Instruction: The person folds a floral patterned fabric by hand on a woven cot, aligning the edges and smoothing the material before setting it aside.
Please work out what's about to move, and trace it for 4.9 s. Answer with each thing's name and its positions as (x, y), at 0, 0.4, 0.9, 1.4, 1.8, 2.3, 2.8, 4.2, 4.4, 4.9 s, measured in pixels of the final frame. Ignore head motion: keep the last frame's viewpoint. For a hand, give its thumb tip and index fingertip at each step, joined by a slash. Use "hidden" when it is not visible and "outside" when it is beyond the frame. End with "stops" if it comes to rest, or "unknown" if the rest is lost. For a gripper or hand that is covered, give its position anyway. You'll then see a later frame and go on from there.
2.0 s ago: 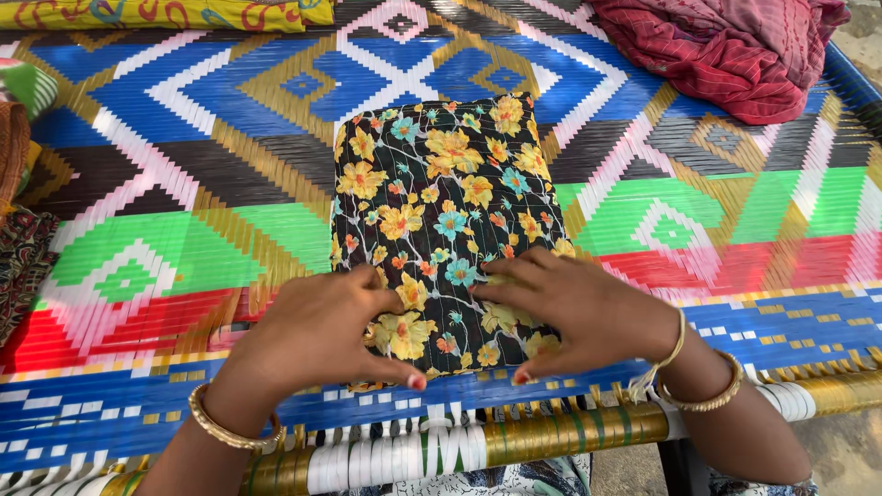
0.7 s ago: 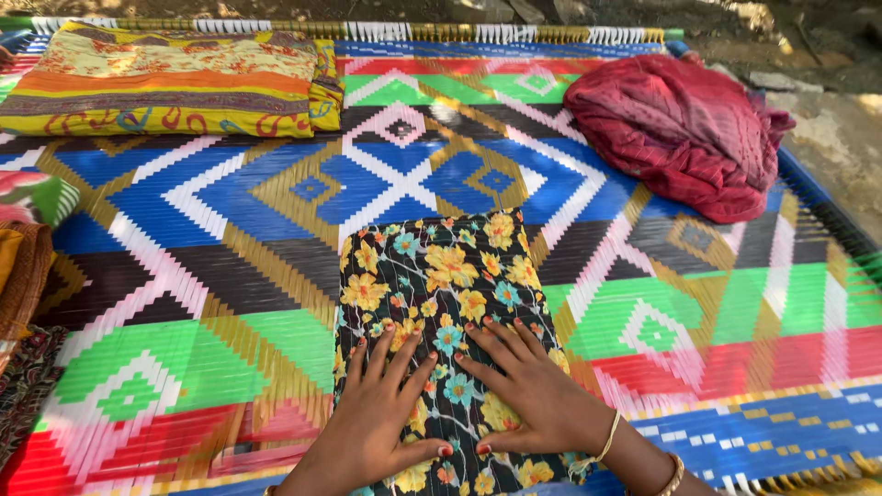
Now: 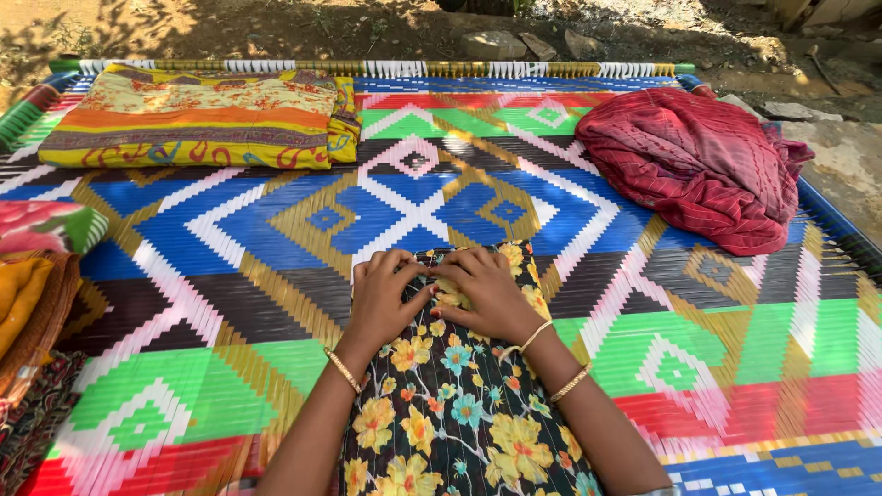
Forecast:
black floral fabric: (452, 389) (447, 370) (450, 364) (453, 363) (452, 363) (452, 364) (452, 364) (463, 351) stops
left hand: (436, 290)/(428, 270) (426, 276)/(411, 247) (417, 264)/(374, 246) (410, 265)/(383, 248) (410, 265)/(384, 248) (410, 262)/(384, 245) (410, 258)/(387, 252) (404, 254)/(388, 248) (399, 254)/(380, 248) (391, 258)/(372, 252)
right hand: (434, 314)/(433, 271) (446, 277)/(466, 237) (464, 264)/(487, 238) (475, 259)/(484, 240) (475, 260)/(485, 241) (476, 259)/(486, 239) (474, 260)/(486, 239) (481, 259)/(488, 233) stops

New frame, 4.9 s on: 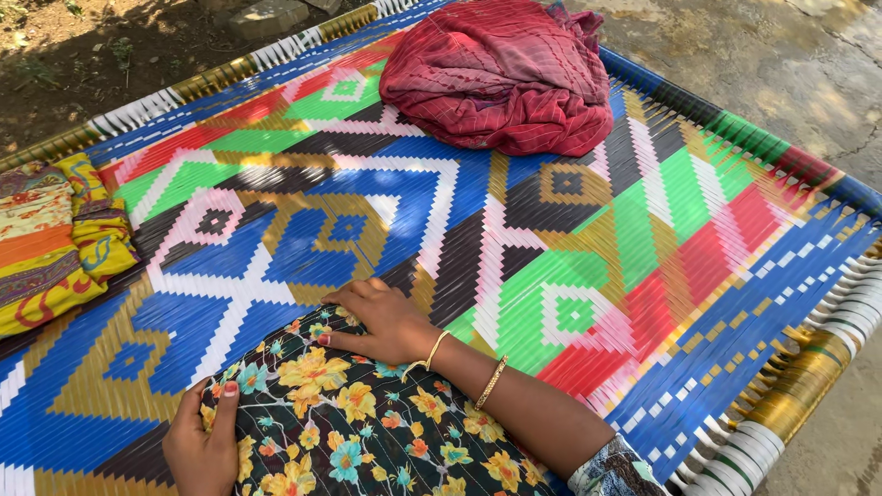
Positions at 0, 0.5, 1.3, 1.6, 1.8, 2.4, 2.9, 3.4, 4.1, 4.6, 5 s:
black floral fabric: (361, 438) (354, 424) (347, 421) (342, 421) (342, 420) (344, 422) (361, 435) (356, 449) (341, 465) (345, 472) (348, 470)
left hand: (230, 384)/(208, 382) (225, 390)/(212, 389) (221, 382)/(209, 382) (214, 381)/(202, 381) (206, 381)/(195, 381) (220, 381)/(208, 380) (229, 383)/(215, 380) (213, 384)/(209, 373) (214, 386)/(210, 374) (256, 405)/(206, 369) (247, 401)/(205, 373)
right hand: (324, 345)/(327, 299) (330, 343)/(330, 299) (332, 346)/(335, 300) (331, 346)/(334, 299) (332, 346)/(334, 298) (332, 344)/(333, 298) (310, 414)/(296, 332) (294, 477)/(251, 416) (300, 388)/(280, 347) (309, 358)/(312, 302) (316, 344)/(321, 300)

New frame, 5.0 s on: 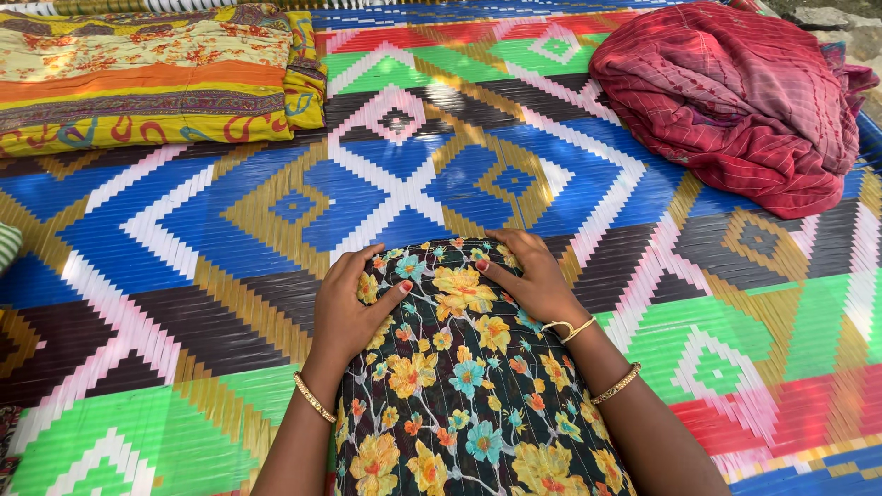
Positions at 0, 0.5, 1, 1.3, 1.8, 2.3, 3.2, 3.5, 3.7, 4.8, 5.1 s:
black floral fabric: (466, 389) (470, 387) (461, 379) (452, 375) (455, 377) (441, 368) (433, 364) (432, 365) (432, 365) (467, 390) (463, 392)
left hand: (411, 287)/(382, 248) (411, 286)/(385, 249) (384, 291)/(366, 258) (364, 293)/(349, 264) (368, 296)/(347, 263) (346, 293)/(333, 261) (344, 290)/(327, 252) (343, 290)/(326, 254) (343, 291)/(327, 254) (405, 287)/(378, 249) (404, 289)/(378, 251)

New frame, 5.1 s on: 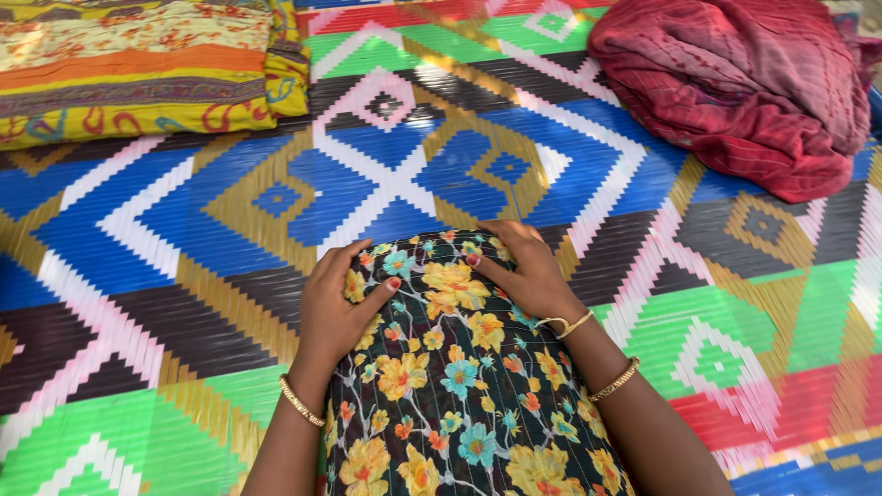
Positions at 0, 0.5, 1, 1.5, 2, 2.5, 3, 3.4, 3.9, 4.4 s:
black floral fabric: (460, 386) (459, 388) (456, 384) (449, 391) (445, 394) (446, 388) (445, 396) (451, 388) stops
left hand: (399, 282)/(371, 244) (401, 302)/(331, 249) (367, 293)/(316, 253) (365, 294)/(323, 258) (363, 286)/(320, 259) (360, 286)/(318, 258) (358, 287)/(315, 260) (359, 286)/(318, 259) (360, 284)/(317, 256) (370, 276)/(327, 249)
right hand: (471, 262)/(481, 224) (471, 263)/(481, 229) (480, 266)/(519, 203) (479, 279)/(526, 203) (435, 346)/(422, 275) (490, 270)/(495, 224) (473, 290)/(471, 240) (517, 242)/(526, 217) (405, 427)/(388, 341) outside

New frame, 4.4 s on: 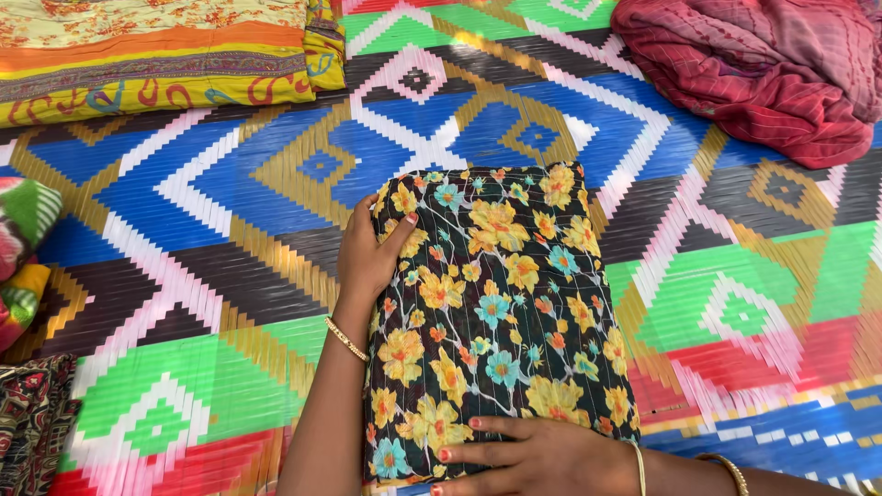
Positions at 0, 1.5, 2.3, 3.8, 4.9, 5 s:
black floral fabric: (492, 324) (492, 326) (483, 324) (485, 322) (481, 314) (480, 311)
left hand: (415, 217)/(374, 198) (409, 219)/(374, 200) (399, 217)/(365, 200) (397, 217)/(365, 203) (393, 214)/(355, 197) (389, 218)/(348, 197)
right hand: outside outside/(405, 425) (463, 483)/(421, 396) (555, 244)/(567, 199) (543, 226)/(579, 188) (548, 228)/(586, 189)

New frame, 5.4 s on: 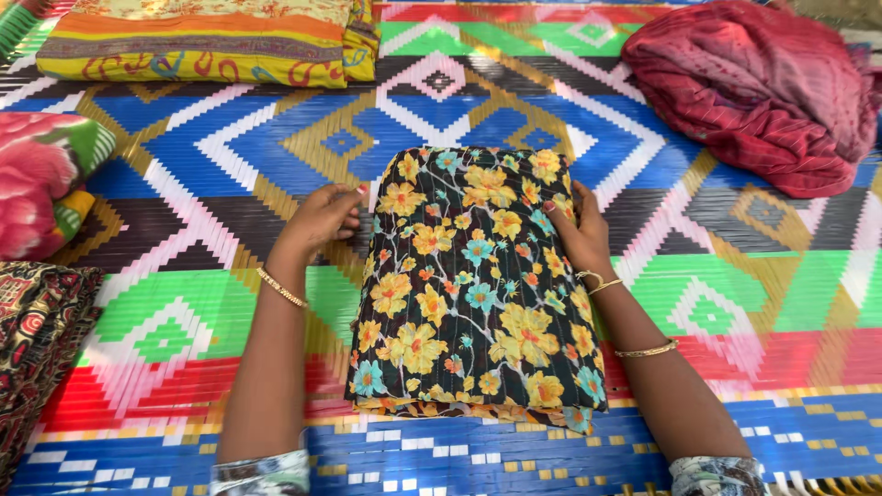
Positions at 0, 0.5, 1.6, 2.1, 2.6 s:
black floral fabric: (478, 273) (475, 283) (464, 284) (430, 311) (274, 328)
left hand: (365, 189)/(360, 196) (370, 364)/(345, 323) (356, 329)/(348, 297) (307, 348)/(288, 299) (111, 371)/(95, 266)
right hand: (547, 207)/(574, 184) (550, 211)/(563, 189) (543, 208)/(559, 194) (512, 248)/(515, 226) (374, 286)/(374, 262)

